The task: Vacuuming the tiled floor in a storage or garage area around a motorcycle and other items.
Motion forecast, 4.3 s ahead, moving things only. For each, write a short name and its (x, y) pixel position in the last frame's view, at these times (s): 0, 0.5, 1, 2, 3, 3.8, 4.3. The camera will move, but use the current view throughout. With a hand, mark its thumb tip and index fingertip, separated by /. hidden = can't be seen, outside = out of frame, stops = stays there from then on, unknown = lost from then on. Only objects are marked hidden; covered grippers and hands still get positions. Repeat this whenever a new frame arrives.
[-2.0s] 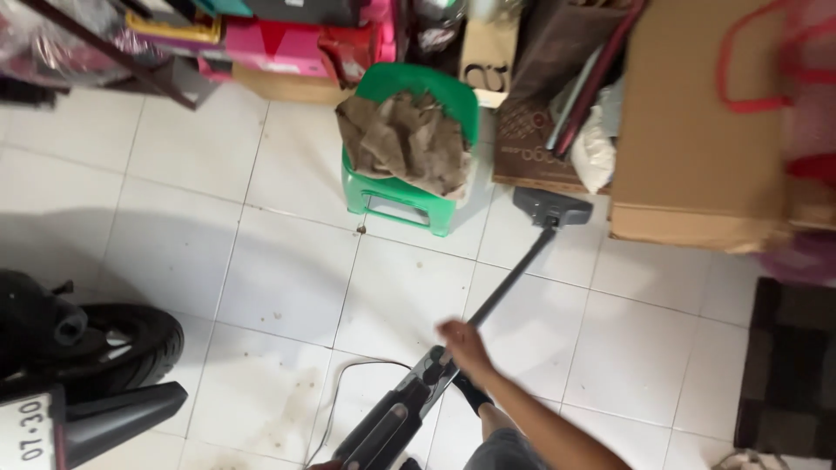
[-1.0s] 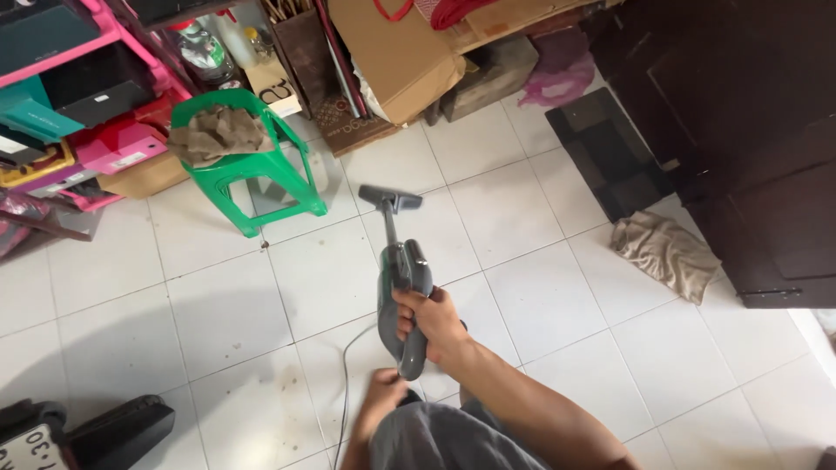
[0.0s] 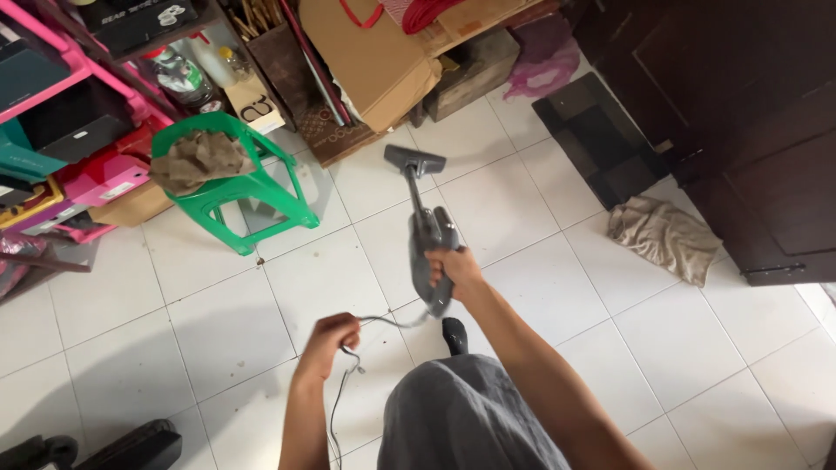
grey stick vacuum cleaner: (431, 242) (447, 205) (520, 143) (492, 214) (534, 165) (506, 203) (484, 230)
black power cord: (353, 333) (326, 279) (417, 235) (399, 225) (444, 244) (416, 233) (401, 222)
left hand: (357, 321)/(354, 335) (319, 278)/(323, 283) (412, 230)/(421, 235) (388, 221)/(399, 227) (438, 244)/(448, 249) (410, 228)/(420, 232) (394, 221)/(404, 223)
right hand: (426, 254)/(435, 255) (471, 200)/(473, 201) (530, 146)/(533, 147) (491, 225)/(502, 229) (527, 180)/(529, 181) (495, 215)/(496, 217) (492, 235)/(494, 245)

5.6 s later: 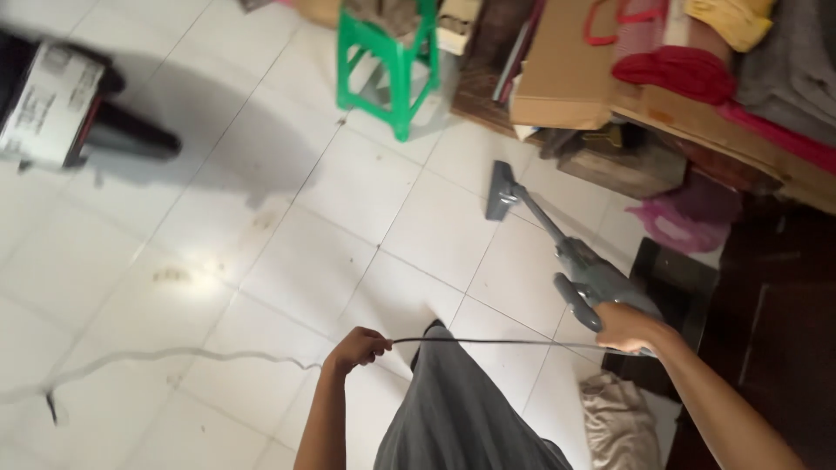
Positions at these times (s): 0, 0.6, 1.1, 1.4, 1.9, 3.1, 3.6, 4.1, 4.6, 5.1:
grey stick vacuum cleaner: (590, 274) (389, 311) (307, 311) (366, 281) (564, 242) (395, 166) (331, 194) (479, 192) (616, 213) (530, 282)
black power cord: (385, 342) (296, 402) (331, 422) (383, 431) (461, 400) (434, 340) (446, 356) (447, 354) (532, 370) (489, 415)
left hand: (389, 342)/(385, 351) (298, 403)/(304, 407) (334, 423)/(342, 419) (390, 433)/(394, 424) (463, 400)/(465, 396) (437, 341)/(440, 338) (445, 355)/(448, 350) (447, 356)/(449, 353) (539, 368)/(537, 369) (493, 414)/(492, 414)
right hand: (602, 338)/(595, 331) (443, 349)/(443, 336) (341, 317)/(344, 308) (399, 275)/(401, 264) (616, 233)/(613, 223) (423, 158)/(430, 155) (359, 192)/(364, 190) (520, 177)/(520, 173) (690, 170)/(667, 168) (553, 243)/(565, 231)

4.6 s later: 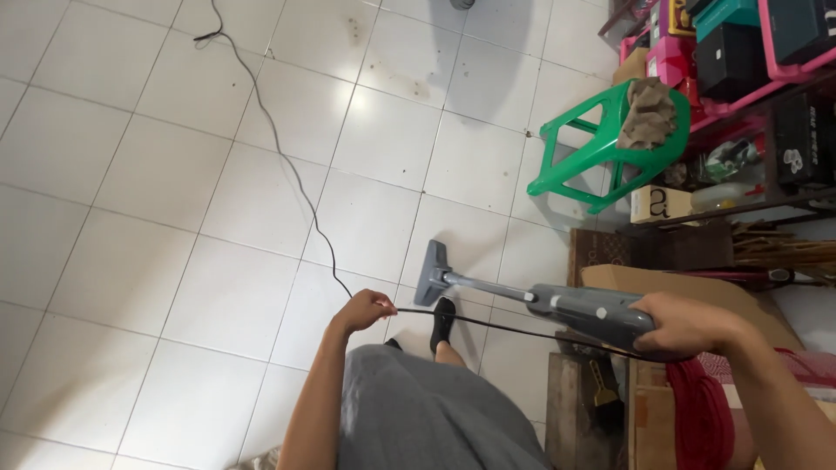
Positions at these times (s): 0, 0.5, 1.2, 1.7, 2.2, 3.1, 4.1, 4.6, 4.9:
grey stick vacuum cleaner: (568, 305) (472, 265) (421, 96) outside outside outside outside outside outside
black power cord: (389, 308) (338, 280) (293, 162) (276, 90) (262, 27) outside outside outside outside
left hand: (394, 311)/(391, 314) (340, 282)/(339, 285) (293, 160)/(295, 168) (276, 86)/(279, 97) (261, 24)/(266, 35) outside outside outside outside
right hand: (643, 344)/(634, 331) (515, 269)/(531, 275) (454, 92)/(458, 97) outside outside outside outside outside outside

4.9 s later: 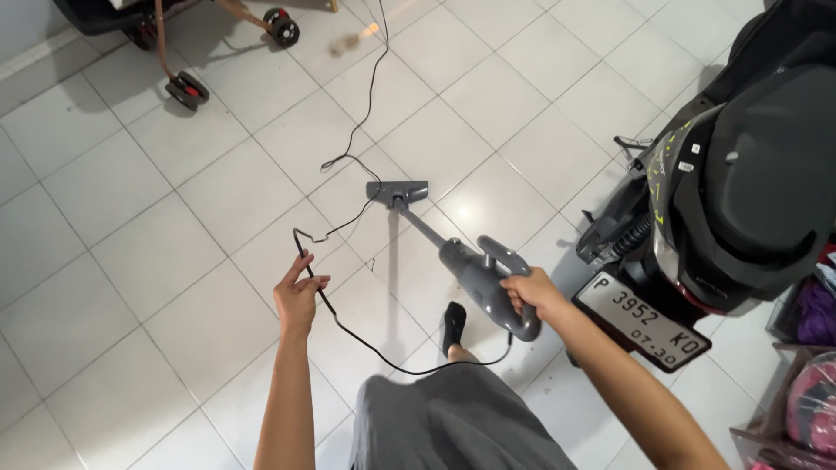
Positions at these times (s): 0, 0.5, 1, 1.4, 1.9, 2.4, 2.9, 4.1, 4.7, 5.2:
grey stick vacuum cleaner: (474, 274) (471, 183) (453, 131) (437, 123) (414, 153) (437, 159) (479, 142) (419, 185) (357, 119) (323, 59)
black power cord: (312, 274) (323, 241) (316, 214) (307, 211) (309, 231) (304, 224) (288, 169) (241, 179) (214, 170) (216, 159)
left hand: (314, 280)/(311, 257) (326, 243)/(321, 225) (322, 207)/(323, 205) (321, 208)/(322, 208) (325, 236)/(318, 233) (314, 225)/(314, 228) (282, 160)/(288, 162) (235, 171)/(243, 170) (210, 162)/(218, 161) (214, 153)/(223, 154)
right hand: (503, 281)/(510, 287) (492, 192)/(497, 194) (470, 138)/(472, 140) (440, 149)/(448, 144) (411, 189)/(415, 189) (439, 200)/(441, 203) (489, 173)/(495, 171) (459, 168)/(467, 166) (383, 114)/(388, 113) (337, 64)/(340, 64)

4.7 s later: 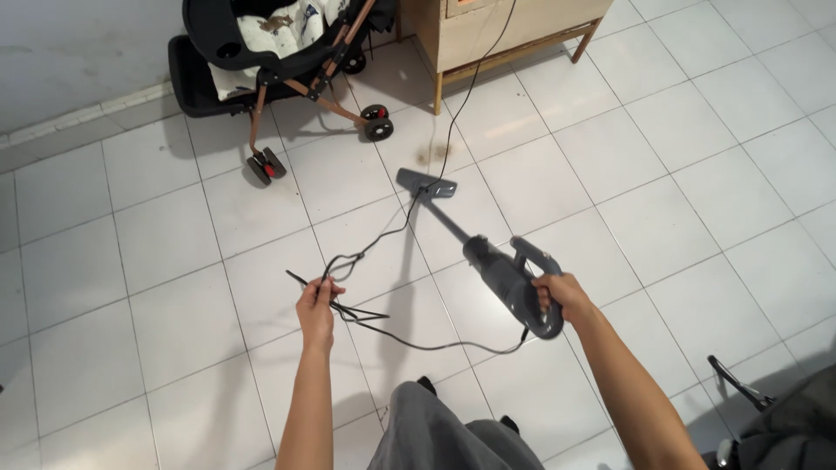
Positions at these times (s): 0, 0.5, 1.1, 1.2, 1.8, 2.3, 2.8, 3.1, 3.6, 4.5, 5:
grey stick vacuum cleaner: (500, 274) (481, 190) (580, 325) (611, 356) (667, 419) (583, 258) (531, 188) (531, 218) (462, 173) outside outside
black power cord: (327, 290) (332, 275) (370, 305) (379, 321) (427, 364) (404, 310) (358, 264) (324, 237) (316, 223) (292, 67) (296, 50)
left hand: (326, 281)/(334, 279) (333, 269)/(341, 270) (369, 302)/(375, 303) (379, 316)/(385, 316) (426, 358)/(433, 356) (407, 306)/(413, 306) (358, 258)/(365, 259) (325, 233)/(331, 231) (312, 219)/(317, 216) (293, 72)/(300, 68) (298, 58)/(304, 53)
right hand: (533, 280)/(541, 285) (495, 199)/(498, 202) (623, 351)/(630, 356) (664, 384)/(667, 388) (730, 442)/(739, 448) (604, 277)/(609, 280) (554, 217)/(557, 219) (577, 240)/(578, 241) (493, 195)/(494, 197) (361, 16)/(365, 14) outside

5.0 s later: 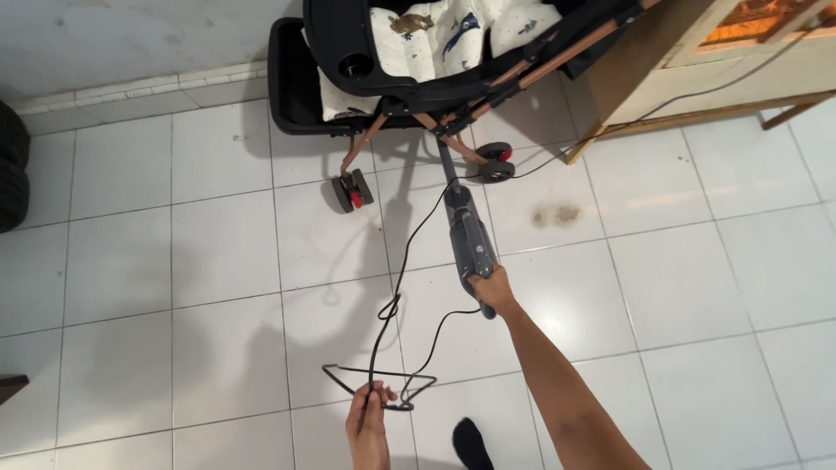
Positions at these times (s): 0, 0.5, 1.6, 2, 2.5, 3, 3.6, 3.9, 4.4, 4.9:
grey stick vacuum cleaner: (468, 235) outside outside (577, 352) (551, 282) (531, 218) (527, 262) (544, 255) (549, 295) (498, 320)
black power cord: (372, 385) outside outside (466, 427) (477, 368) (459, 326) (429, 326) (440, 309) (416, 333) (390, 346)
left hand: (372, 398)/(381, 389) outside outside (470, 428)/(477, 426) (481, 364)/(486, 363) (461, 327)/(466, 327) (433, 325)/(438, 326) (443, 307)/(449, 307) (421, 326)/(427, 328) (395, 341)/(400, 339)
right hand: (471, 281)/(472, 278) outside outside (588, 389)/(586, 379) (551, 304)/(552, 303) (532, 232)/(532, 234) (536, 283)/(535, 284) (554, 279)/(557, 278) (587, 314)/(582, 310) (540, 324)/(544, 321)

